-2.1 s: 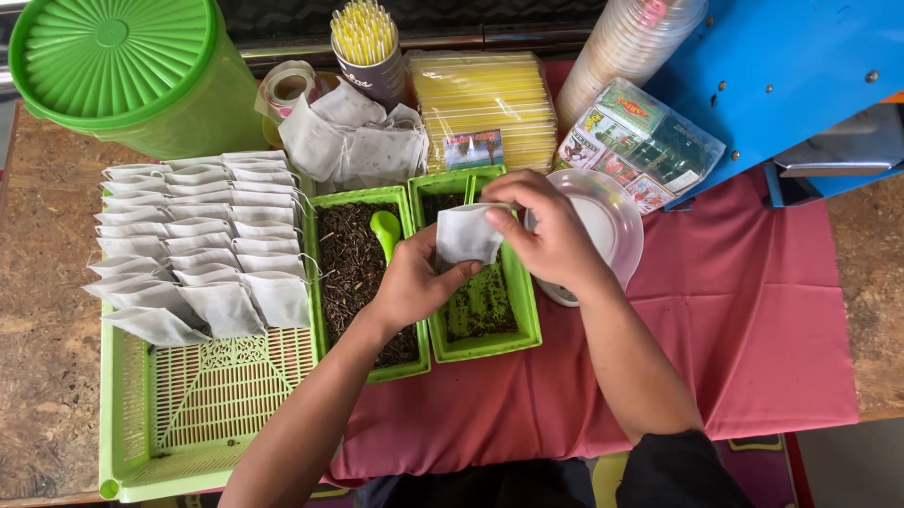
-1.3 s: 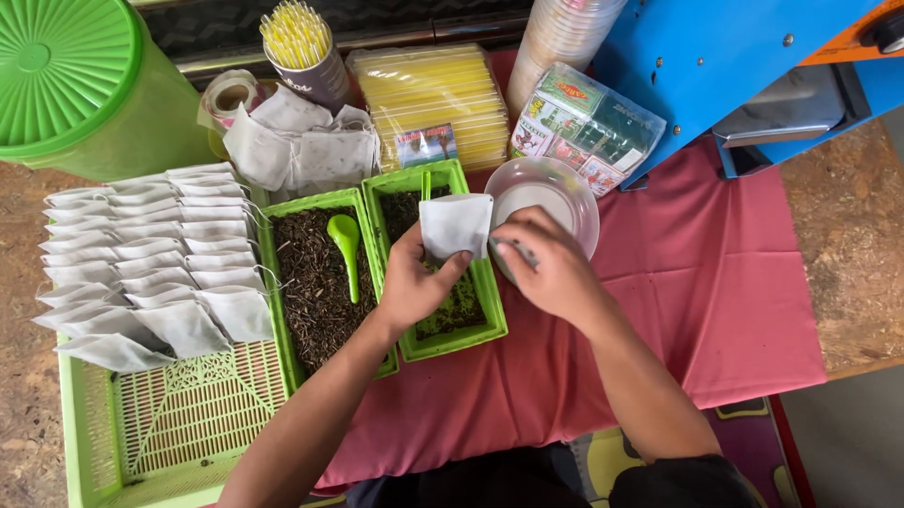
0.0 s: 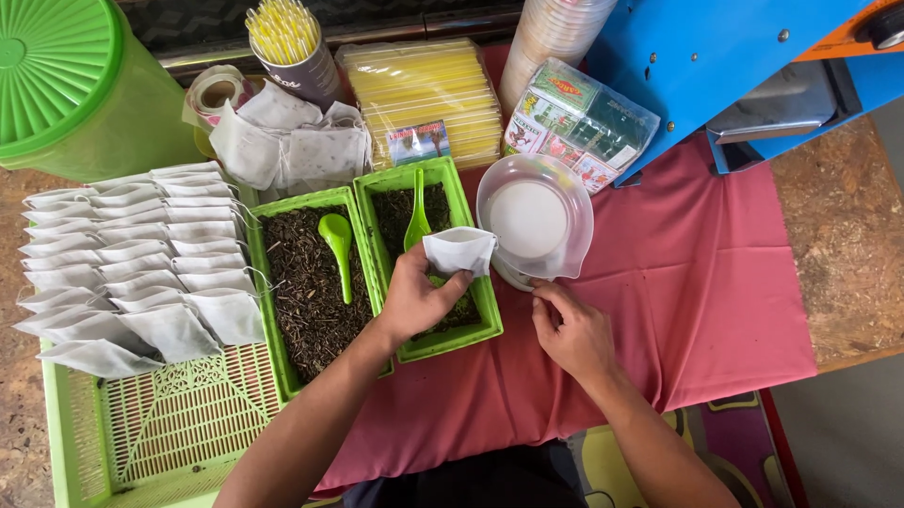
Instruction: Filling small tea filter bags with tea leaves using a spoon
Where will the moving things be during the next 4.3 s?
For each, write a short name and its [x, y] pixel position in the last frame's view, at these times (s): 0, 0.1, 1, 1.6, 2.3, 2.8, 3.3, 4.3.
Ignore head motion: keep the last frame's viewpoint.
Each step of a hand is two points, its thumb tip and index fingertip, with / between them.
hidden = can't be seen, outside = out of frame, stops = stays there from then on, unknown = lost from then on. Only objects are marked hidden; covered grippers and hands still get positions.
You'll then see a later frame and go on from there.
white tea filter bag: [460, 251] [460, 251] [469, 242] [506, 212] [513, 179] [517, 183] [515, 183] [488, 179]
left hand: [474, 268]/[468, 256] [475, 267]/[468, 255] [479, 262]/[470, 251] [511, 238]/[499, 210] [498, 205]/[494, 193] [508, 203]/[500, 197] [503, 199]/[498, 198] [418, 269]/[418, 265]
right hand: [538, 296]/[533, 294] [539, 297]/[533, 295] [545, 312]/[536, 302] [531, 212]/[541, 208] [537, 172]/[535, 165] [540, 170]/[538, 170] [542, 166]/[537, 166] [413, 258]/[414, 265]

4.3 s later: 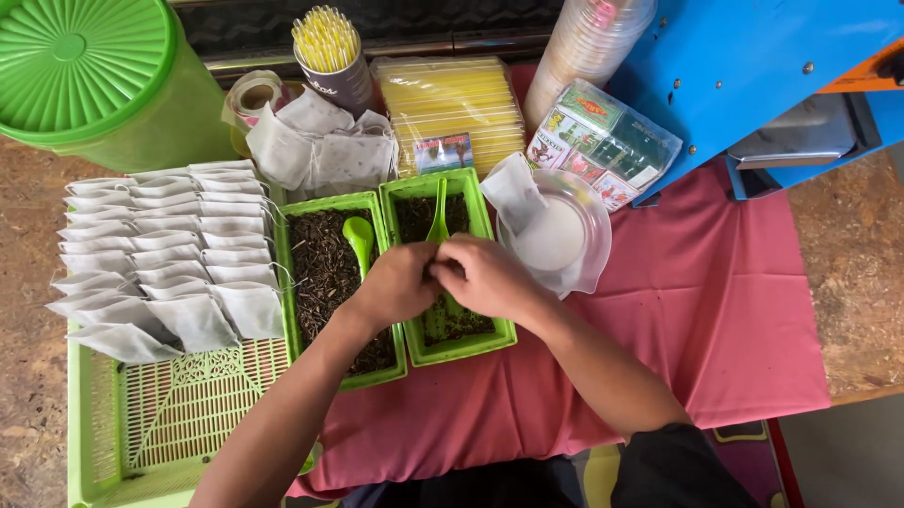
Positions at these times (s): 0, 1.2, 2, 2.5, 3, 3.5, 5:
white tea filter bag: [514, 193] [514, 193] [514, 193] [514, 193] [520, 182] [485, 209] [239, 321]
left hand: [439, 272]/[439, 269] [442, 274]/[435, 284] [440, 278]/[435, 284] [479, 242]/[476, 229] [498, 212]/[505, 179] [469, 211]/[471, 206] [217, 318]/[219, 307]
right hand: [436, 261]/[437, 268] [438, 277]/[455, 281] [440, 275]/[457, 283] [489, 216]/[509, 237] [533, 189]/[545, 204] [493, 203]/[500, 204] [250, 308]/[244, 306]

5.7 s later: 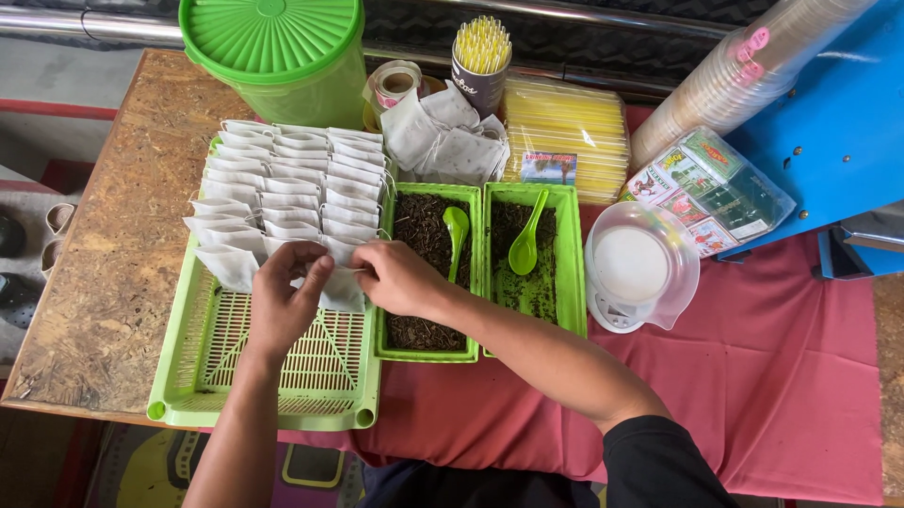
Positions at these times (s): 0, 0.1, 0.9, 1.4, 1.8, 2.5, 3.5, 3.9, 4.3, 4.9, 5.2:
white tea filter bag: [468, 157] [468, 157] [468, 157] [468, 157] [468, 157] [465, 154] [482, 178] [463, 199] [477, 210] [508, 252] [496, 252]
left hand: [331, 258]/[328, 251] [342, 277]/[330, 255] [332, 273]/[337, 259] [330, 274]/[333, 260] [333, 269]/[329, 242] [459, 215]/[456, 181] [482, 209]/[433, 137] [478, 218]/[443, 173] [479, 227]/[455, 196] [520, 273]/[513, 200] [507, 247]/[508, 243]
right hand: [362, 277]/[356, 275] [368, 273]/[362, 272] [363, 278]/[352, 270] [363, 277]/[349, 263] [361, 280]/[354, 263] [477, 193]/[469, 180] [514, 177]/[509, 169] [523, 242]/[517, 217] [521, 236]/[513, 230] [530, 261]/[512, 221] [531, 248]/[530, 213]

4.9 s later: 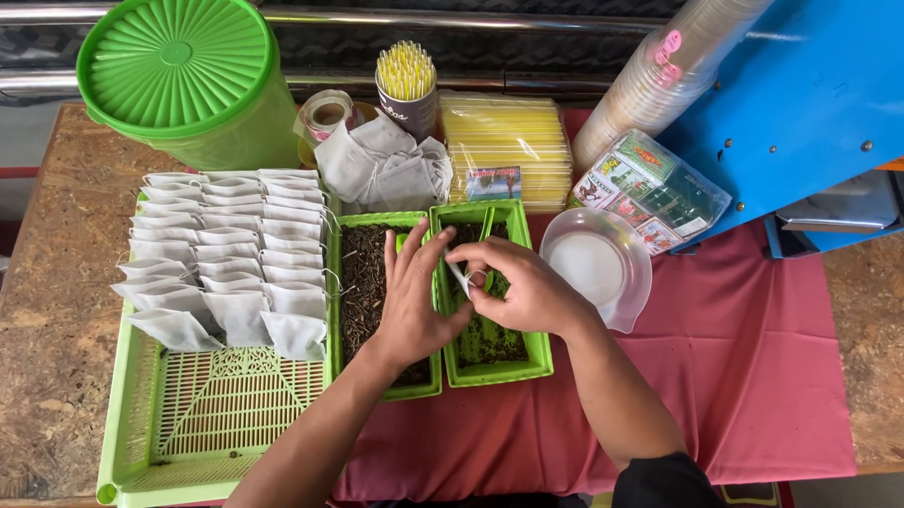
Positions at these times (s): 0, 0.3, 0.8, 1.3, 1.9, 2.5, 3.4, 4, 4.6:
white tea filter bag: [459, 277] [447, 279] [441, 281] [443, 270] [451, 270] [448, 280] [438, 290] [371, 250] [399, 257]
green plastic spoon: [483, 240] [483, 240] [483, 240] [483, 240] [483, 240] [483, 240] [483, 240] [483, 240] [472, 258]
left hand: [471, 300]/[448, 232] [451, 277]/[451, 274] [439, 271]/[435, 283] [458, 292]/[431, 251] [454, 295]/[442, 236] [441, 295]/[436, 262] [444, 309]/[438, 274] [396, 253]/[378, 239] [407, 264]/[399, 242]
right hand: [475, 290]/[448, 254] [473, 278]/[465, 244] [458, 295]/[460, 275] [444, 290]/[444, 272] [453, 295]/[462, 301] [457, 328]/[450, 297] [447, 337]/[437, 310] [453, 275]/[440, 257] [488, 253]/[473, 241]

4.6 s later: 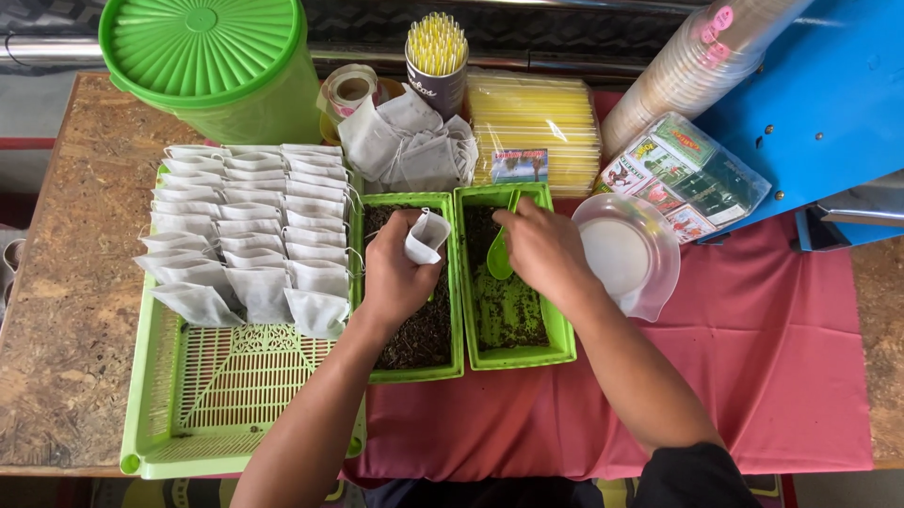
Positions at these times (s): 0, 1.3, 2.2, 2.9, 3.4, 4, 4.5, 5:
white tea filter bag: [427, 237] [462, 262] [466, 265] stops
green plastic spoon: [503, 240] [509, 249] [522, 268] [532, 256] [546, 228] [528, 224] [523, 214] [534, 246]
left hand: [434, 245]/[427, 222] [456, 282]/[460, 214] [461, 282]/[465, 231] [460, 279]/[469, 247] stops
right hand: [514, 237]/[498, 224] [512, 241]/[512, 229] [508, 256]/[509, 268] [522, 243]/[522, 251] [529, 224]/[542, 224] [517, 227]/[518, 215] [517, 233]/[512, 221] [530, 253]/[531, 259]

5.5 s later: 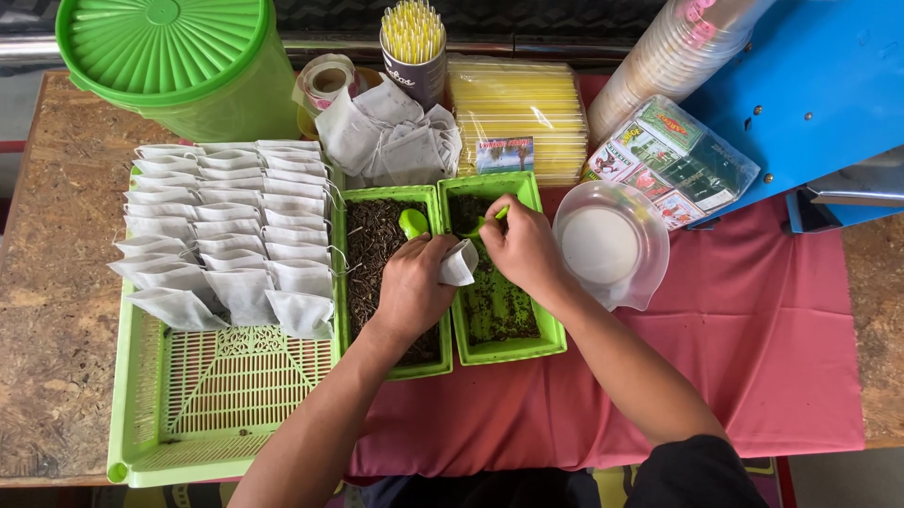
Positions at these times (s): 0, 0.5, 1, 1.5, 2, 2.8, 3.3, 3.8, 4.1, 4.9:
white tea filter bag: [459, 264] [459, 264] [458, 263] [459, 263] [439, 250] [436, 217] [461, 239] [461, 249] stops
green plastic spoon: [486, 224] [486, 233] [482, 231] [482, 231] [497, 233] [532, 224] [548, 235] [525, 241] [511, 241] [502, 232]
left hand: [447, 271]/[455, 246] [446, 274]/[455, 247] [448, 274]/[456, 246] [447, 274]/[457, 247] [438, 261]/[437, 234] [459, 236]/[438, 205] [461, 254]/[457, 219] [461, 262]/[461, 231] [474, 275]/[469, 210] [482, 274]/[465, 203]
right hand: [491, 223]/[492, 222] [483, 235]/[480, 236] [485, 241]/[479, 235] [489, 241]/[480, 236] [507, 245]/[499, 239] [542, 232]/[539, 225] [563, 239]/[557, 234] [537, 248]/[529, 245] [523, 252]/[514, 245] [507, 229]/[499, 224]

